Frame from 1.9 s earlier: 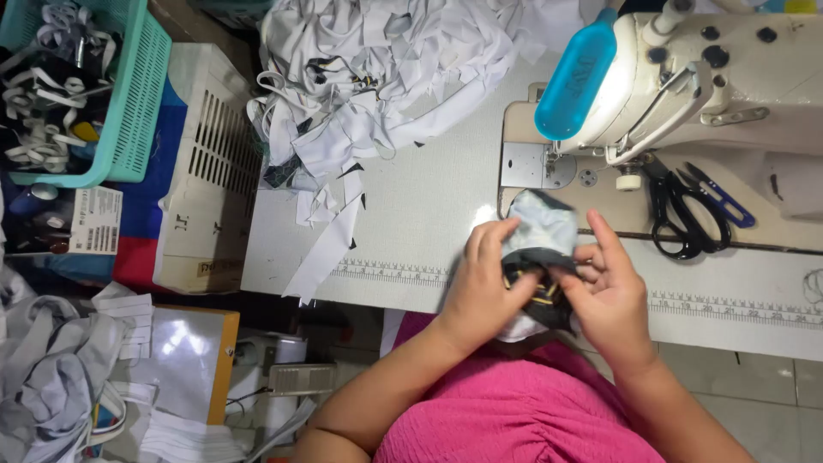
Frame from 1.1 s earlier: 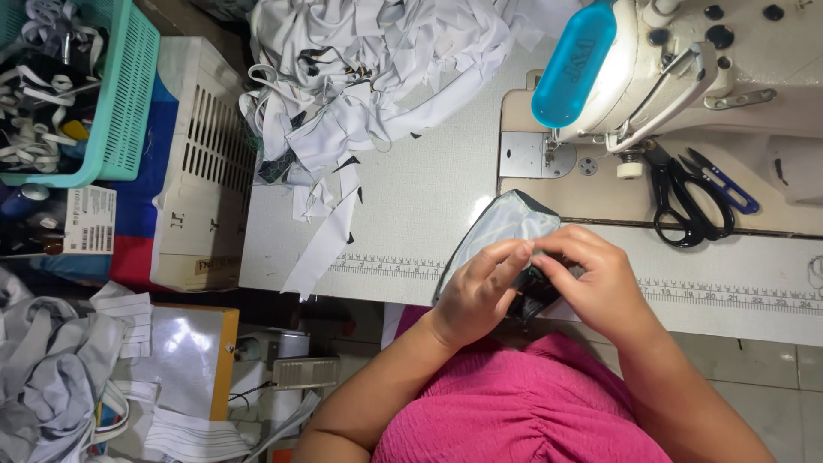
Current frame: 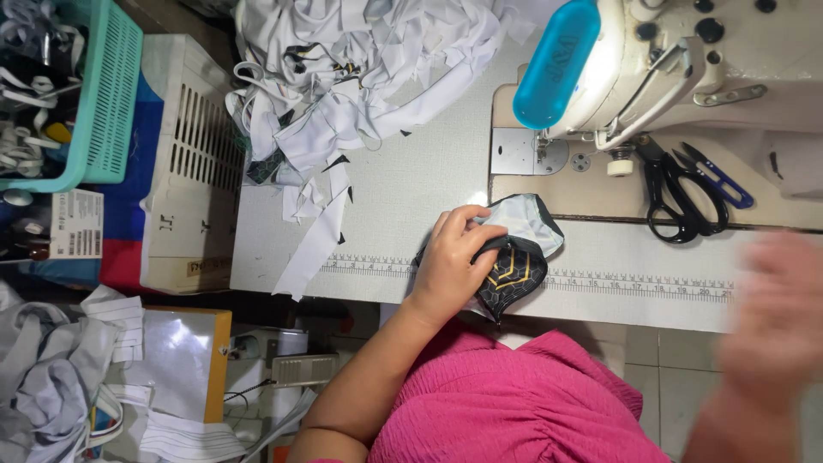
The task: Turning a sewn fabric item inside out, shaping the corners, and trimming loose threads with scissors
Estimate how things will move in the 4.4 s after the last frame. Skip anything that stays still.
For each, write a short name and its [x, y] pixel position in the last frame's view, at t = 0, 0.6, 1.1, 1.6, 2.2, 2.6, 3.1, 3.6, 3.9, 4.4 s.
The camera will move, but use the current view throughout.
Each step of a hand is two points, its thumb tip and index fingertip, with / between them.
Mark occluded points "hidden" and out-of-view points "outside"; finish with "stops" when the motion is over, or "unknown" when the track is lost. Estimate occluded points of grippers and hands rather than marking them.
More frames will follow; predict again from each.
black and yellow fabric pouch with pale lining: [514, 255] [527, 271] [524, 270] [533, 265] [533, 270] [530, 270] [538, 276] [545, 275] [546, 278] [553, 280]
left hand: [494, 244]/[503, 228] [497, 246]/[503, 250] [515, 273]/[504, 264] [514, 253]/[518, 244] [517, 246]/[509, 230] [511, 236]/[512, 219] [511, 255]/[516, 247] [515, 264]/[519, 269] [527, 272]/[531, 273] [538, 295]/[540, 284]
right hand: [705, 275]/[713, 256] [567, 243]/[550, 226] [540, 270]/[540, 241] [553, 255]/[565, 251] [555, 247]/[561, 223] [559, 239]/[559, 219] [572, 244]/[548, 230] [571, 243]/[546, 228] [567, 247]/[546, 232] [539, 277]/[541, 248]

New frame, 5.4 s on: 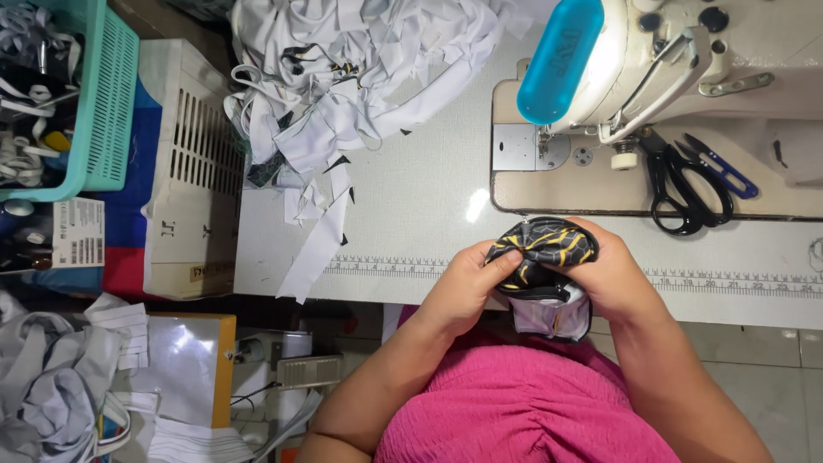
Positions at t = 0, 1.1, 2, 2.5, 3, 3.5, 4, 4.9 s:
black and yellow fabric pouch with pale lining: [545, 269] [540, 272] [546, 270] [554, 282] [561, 277] [567, 276] [565, 272] [558, 273]
left hand: [521, 257]/[526, 255] [524, 264]/[533, 257] [522, 253]/[525, 258] [543, 286]/[544, 275] [538, 294]/[542, 276] [559, 311]/[551, 304] [553, 293]/[554, 283] [549, 309]/[551, 287]
right hand: [531, 262]/[539, 224] [525, 256]/[534, 221] [570, 238]/[567, 216] [571, 245]/[571, 220] [580, 244]/[585, 224] [584, 237]/[586, 231] [585, 234]/[587, 238] [594, 226]/[584, 227]

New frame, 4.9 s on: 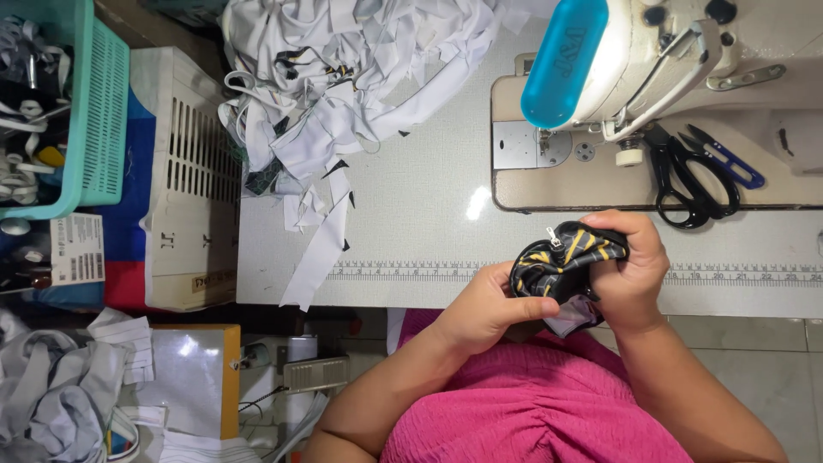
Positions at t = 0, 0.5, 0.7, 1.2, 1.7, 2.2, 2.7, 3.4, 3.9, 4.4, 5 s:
black and yellow fabric pouch with pale lining: [566, 270] [559, 275] [555, 273] [549, 276] [551, 279] [553, 277] [560, 279] [559, 274] [559, 280] stops
left hand: [558, 307]/[559, 285] [553, 306]/[553, 275] [542, 283]/[545, 257] [539, 250]/[538, 257] [536, 248]/[544, 261] [554, 278]/[548, 264] [560, 296]/[553, 279] [554, 279]/[547, 264] [556, 296]/[558, 276] [558, 296]/[561, 278] [550, 296]/[563, 269]
right hand: [601, 221]/[592, 223] [585, 230]/[576, 224] [582, 232]/[574, 222] [573, 247]/[556, 230] [565, 238]/[553, 243] [574, 241]/[553, 223] [560, 243]/[557, 245] [581, 228]/[572, 223] [570, 233]/[565, 230] [566, 232]/[560, 229] [561, 229]/[557, 228]

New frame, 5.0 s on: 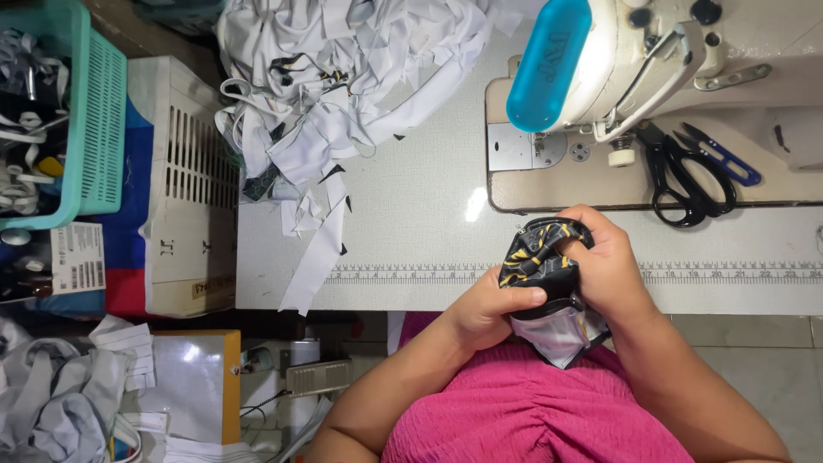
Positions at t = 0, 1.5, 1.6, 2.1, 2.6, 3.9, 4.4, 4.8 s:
black and yellow fabric pouch with pale lining: [549, 283] [547, 279] [546, 281] [544, 283] [544, 278] [546, 244] [543, 239] [527, 242]
left hand: [545, 297]/[558, 270] [525, 260]/[538, 262] [531, 266]/[539, 268] [542, 270]/[550, 265] [527, 254]/[536, 257] [528, 302]/[525, 245] [525, 269]/[506, 242] [490, 242]/[502, 190]
right hand: [555, 230]/[552, 230] [552, 237]/[545, 229] [550, 244]/[540, 232] [551, 248]/[533, 236] [557, 261]/[540, 208] [564, 240]/[572, 263] [581, 230]/[560, 213] [534, 246]/[538, 247]

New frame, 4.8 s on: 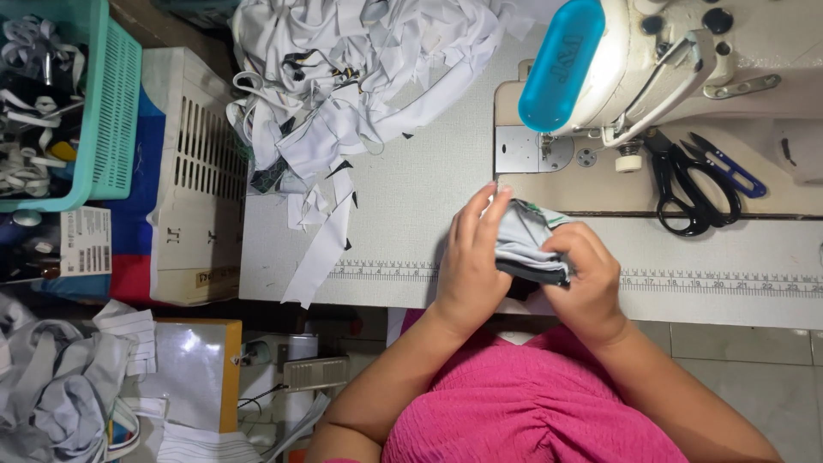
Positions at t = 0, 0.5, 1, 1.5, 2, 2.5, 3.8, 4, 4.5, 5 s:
black and yellow fabric pouch with pale lining: [531, 247] [541, 262] [532, 289] [559, 265] [564, 262] [563, 245] [545, 260] [543, 261] [541, 262] [536, 265]
left hand: [495, 245]/[509, 194] [512, 240]/[537, 226] [517, 247]/[534, 224] [538, 282]/[523, 254] [528, 287]/[538, 259] [527, 258]/[518, 219] [513, 229]/[509, 221] [514, 233]/[513, 233] [493, 224]/[498, 224] [491, 225]/[492, 232]
right hand: [537, 251]/[542, 252] [558, 235]/[546, 216] [546, 275]/[548, 287] [581, 215]/[578, 224] [611, 215]/[573, 220] [594, 246]/[578, 228] [564, 238]/[548, 225] [561, 238]/[546, 227] stops

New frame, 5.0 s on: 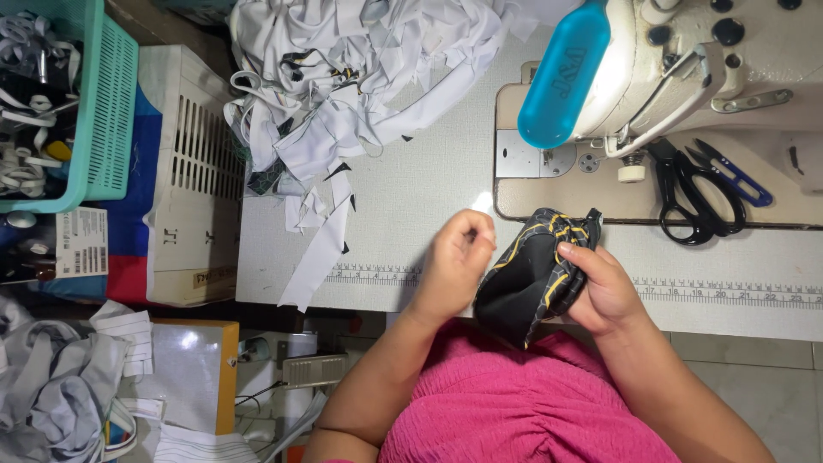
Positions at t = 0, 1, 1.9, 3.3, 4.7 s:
black and yellow fabric pouch with pale lining: [536, 274] [515, 258] stops
blue thread snips: [736, 175] [731, 166] [520, 223] [536, 222] [511, 220]
left hand: [490, 234]/[491, 241] [481, 217]/[486, 219] [485, 216]/[487, 220] [452, 208]/[449, 185] [484, 215]/[480, 219]
right hand: [556, 244]/[549, 240] [736, 182]/[739, 154] [530, 239]/[527, 215] [544, 238]/[541, 209] [514, 232]/[514, 209]

